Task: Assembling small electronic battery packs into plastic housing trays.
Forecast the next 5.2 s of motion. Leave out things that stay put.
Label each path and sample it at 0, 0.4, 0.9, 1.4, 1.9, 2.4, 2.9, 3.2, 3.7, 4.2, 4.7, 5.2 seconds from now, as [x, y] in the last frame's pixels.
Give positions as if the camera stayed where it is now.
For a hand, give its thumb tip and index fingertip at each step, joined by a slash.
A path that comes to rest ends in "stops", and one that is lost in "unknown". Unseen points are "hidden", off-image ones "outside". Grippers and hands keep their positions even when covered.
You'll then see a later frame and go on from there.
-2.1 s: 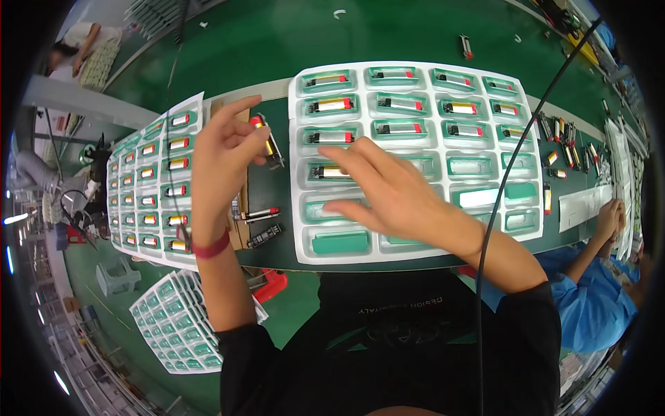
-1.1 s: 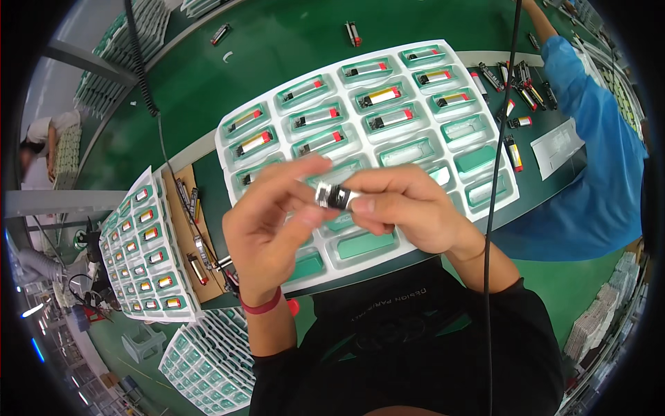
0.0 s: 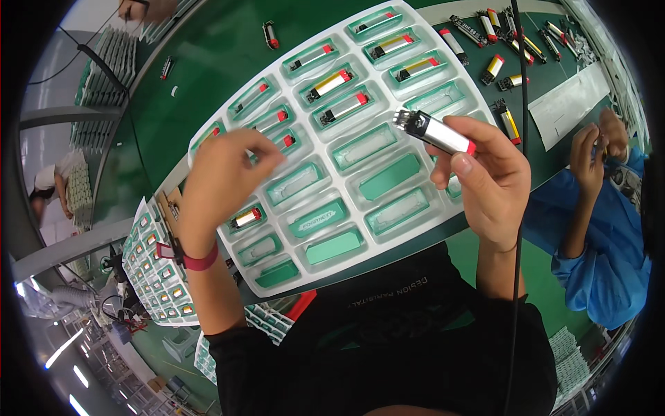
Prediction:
silver battery pack with red end: [436, 132] [390, 145] [313, 118] [292, 222] [292, 207] [281, 200] [292, 201] hidden hidden hidden hidden [302, 183]
green plastic housing: [295, 183] [298, 181] [316, 185] [278, 219] [283, 212] [271, 203] [287, 199] [302, 223] [300, 266] [287, 278] [277, 286] [301, 184]
left hand: [276, 161]/[271, 149] [290, 197]/[286, 170] [327, 210]/[278, 147] [295, 239]/[242, 213] [298, 231]/[247, 209] [291, 222]/[236, 216] [292, 226]/[270, 187] [300, 235]/[291, 208] [290, 276]/[288, 259] [281, 279]/[279, 261] [274, 294]/[262, 274] [199, 266]/[194, 257]
right hand: [453, 163]/[445, 116] [410, 166]/[391, 139] [339, 137]/[324, 118] [311, 236]/[296, 199] [315, 210]/[290, 186] [300, 195]/[297, 167] [301, 206]/[298, 171] [324, 238]/[316, 212] [312, 283]/[314, 266] [306, 294]/[312, 275] [301, 289]/[284, 271] [316, 180]/[315, 175]

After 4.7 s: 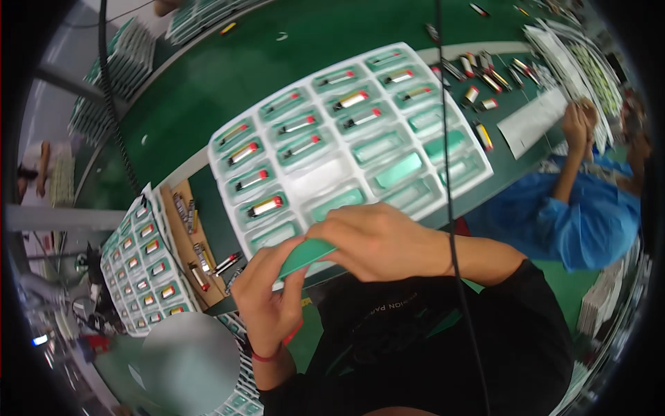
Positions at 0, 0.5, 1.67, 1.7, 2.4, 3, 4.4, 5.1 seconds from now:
green plastic housing: [306, 256] [320, 180] hidden hidden hidden [321, 176] stops
silver battery pack with red end: hidden hidden [261, 173] [263, 171] [269, 162] [371, 73] [302, 130] [297, 144]
green plastic housing: [376, 148] [376, 148] [376, 148] [376, 148] [376, 148] [376, 148] [301, 158] [292, 147]
left hand: [303, 264]/[296, 239] [203, 256]/[198, 247] [245, 198]/[222, 168] [248, 198]/[225, 167] [243, 186]/[235, 167] [317, 75]/[316, 55] [306, 179]/[276, 148] [301, 176]/[270, 150]
right hand: [331, 258]/[319, 235] [335, 175]/[335, 169] [292, 187]/[273, 158] [295, 184]/[277, 154] [300, 170]/[278, 135] [400, 79]/[386, 64] [326, 133]/[315, 106] [318, 140]/[318, 108]

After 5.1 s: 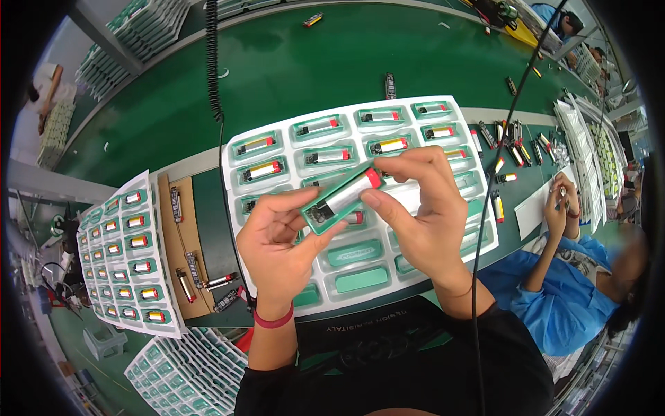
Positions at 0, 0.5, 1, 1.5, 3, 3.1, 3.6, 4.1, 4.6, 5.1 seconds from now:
silver battery pack with red end: [345, 194] [331, 201] hidden hidden [409, 202] [408, 199] [408, 199] [408, 199] [408, 199] hidden
green plastic housing: [341, 199] [332, 200] [368, 245] [352, 250] [409, 204] [408, 199] [408, 199] [408, 199] [408, 199] hidden
silver battery pack with red end: [390, 85] [390, 85] [390, 85] [390, 85] [318, 95] [309, 96] [341, 203] [311, 236] [442, 227] [503, 197]
green plastic housing: [467, 181] [467, 181] [467, 181] [467, 181] [467, 181] [467, 181] [467, 181] [467, 181] [467, 181] [450, 186]
left hand: [336, 226]/[311, 191] [322, 228]/[300, 193] [352, 253]/[353, 227] [335, 255]/[341, 232] [313, 94]/[294, 82] [312, 91]/[296, 74] [331, 223]/[309, 168] [276, 246]/[270, 227] [332, 234]/[334, 196] [444, 185]/[447, 177]
right hand: [368, 197]/[380, 165] [349, 201]/[355, 166] [388, 262]/[385, 239] [373, 268]/[369, 246] [414, 215]/[423, 180] [401, 230]/[417, 182] [361, 230]/[368, 179] [334, 252]/[326, 214] [397, 253]/[404, 213] [518, 217]/[522, 195]

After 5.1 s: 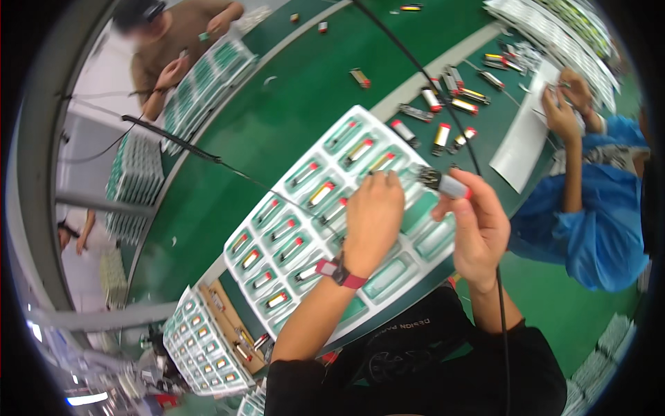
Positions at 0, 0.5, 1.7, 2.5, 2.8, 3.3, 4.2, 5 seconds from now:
silver battery pack with red end: [442, 182] [359, 180] [278, 255] [294, 302] [320, 276] [312, 280] [290, 281] [291, 280]
green plastic housing: [373, 209] [337, 237] [326, 288] [286, 308] [291, 277] [298, 284] [296, 279] [296, 277]
left hand: [390, 198]/[389, 188] [335, 263]/[295, 213] [295, 305]/[302, 264] [279, 320]/[252, 295] [255, 296]/[248, 262] [295, 296]/[267, 275] [293, 290]/[267, 272] [282, 292]/[274, 272]
right hand: [455, 202]/[452, 173] [352, 219]/[349, 186] [278, 265]/[266, 244] [290, 314]/[282, 280] [297, 286]/[289, 255] [302, 291]/[288, 266] [295, 282]/[287, 266] [293, 284]/[281, 254]

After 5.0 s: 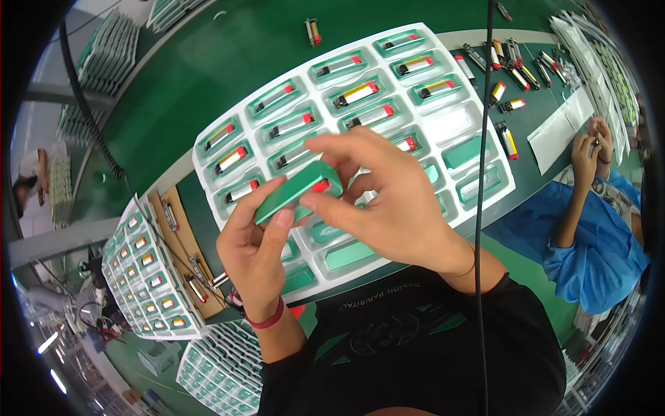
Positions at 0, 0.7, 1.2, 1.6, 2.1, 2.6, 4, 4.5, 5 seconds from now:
silver battery pack with red end: [312, 192] [308, 164] [274, 163] [339, 140] [408, 119] [457, 108] [450, 121] stops
green plastic housing: [298, 193] [289, 179] [263, 171] [310, 203] [310, 191] [457, 108] [450, 122] stops
silver battery pack with red end: [313, 32] [313, 32] [313, 32] [313, 32] [313, 32] [313, 32] [189, 307] [220, 257] [231, 240]
left hand: [286, 211]/[275, 179] [285, 198]/[263, 169] [256, 192]/[243, 166] [297, 221]/[292, 193] [298, 202]/[294, 177] [248, 111]/[242, 92] [248, 275]/[224, 243] [209, 247]/[206, 220] [192, 245]/[186, 216]
right hand: [314, 199]/[310, 148] [329, 184]/[335, 154] [291, 258]/[270, 188] [318, 218]/[316, 186] [329, 206]/[317, 178] [466, 114]/[467, 98] [283, 261]/[261, 226] [265, 244]/[245, 209] [268, 228]/[240, 199]

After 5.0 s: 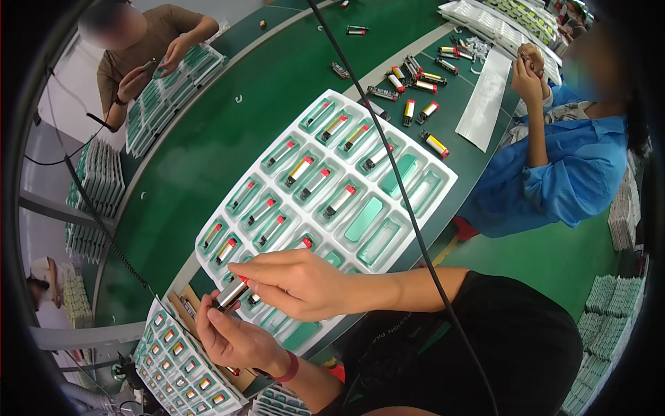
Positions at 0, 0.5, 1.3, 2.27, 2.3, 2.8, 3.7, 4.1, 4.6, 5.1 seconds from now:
silver battery pack with red end: [232, 295] [255, 294] [253, 259] [220, 326] [214, 331] [224, 330] [244, 300] [252, 280] [252, 285] hidden
green plastic housing: hidden hidden [257, 297] [262, 318] [264, 317] [271, 302] [255, 294] [250, 289] [249, 288] [285, 288]
left hand: [208, 313]/[199, 295] [234, 323]/[201, 301] [257, 305]/[240, 297] [284, 324]/[245, 311] [285, 324]/[246, 311] [285, 310]/[257, 301] [270, 303]/[241, 303] [255, 310]/[234, 299] [246, 306]/[229, 288] [277, 304]/[267, 280]
right hand: [257, 283]/[231, 267] [278, 303]/[256, 287] [301, 242]/[290, 229] [298, 295]/[276, 270] [300, 302]/[277, 278] [294, 294]/[270, 277] [270, 280]/[273, 259] [268, 277]/[266, 262] [276, 295]/[267, 264] [310, 296]/[296, 273]

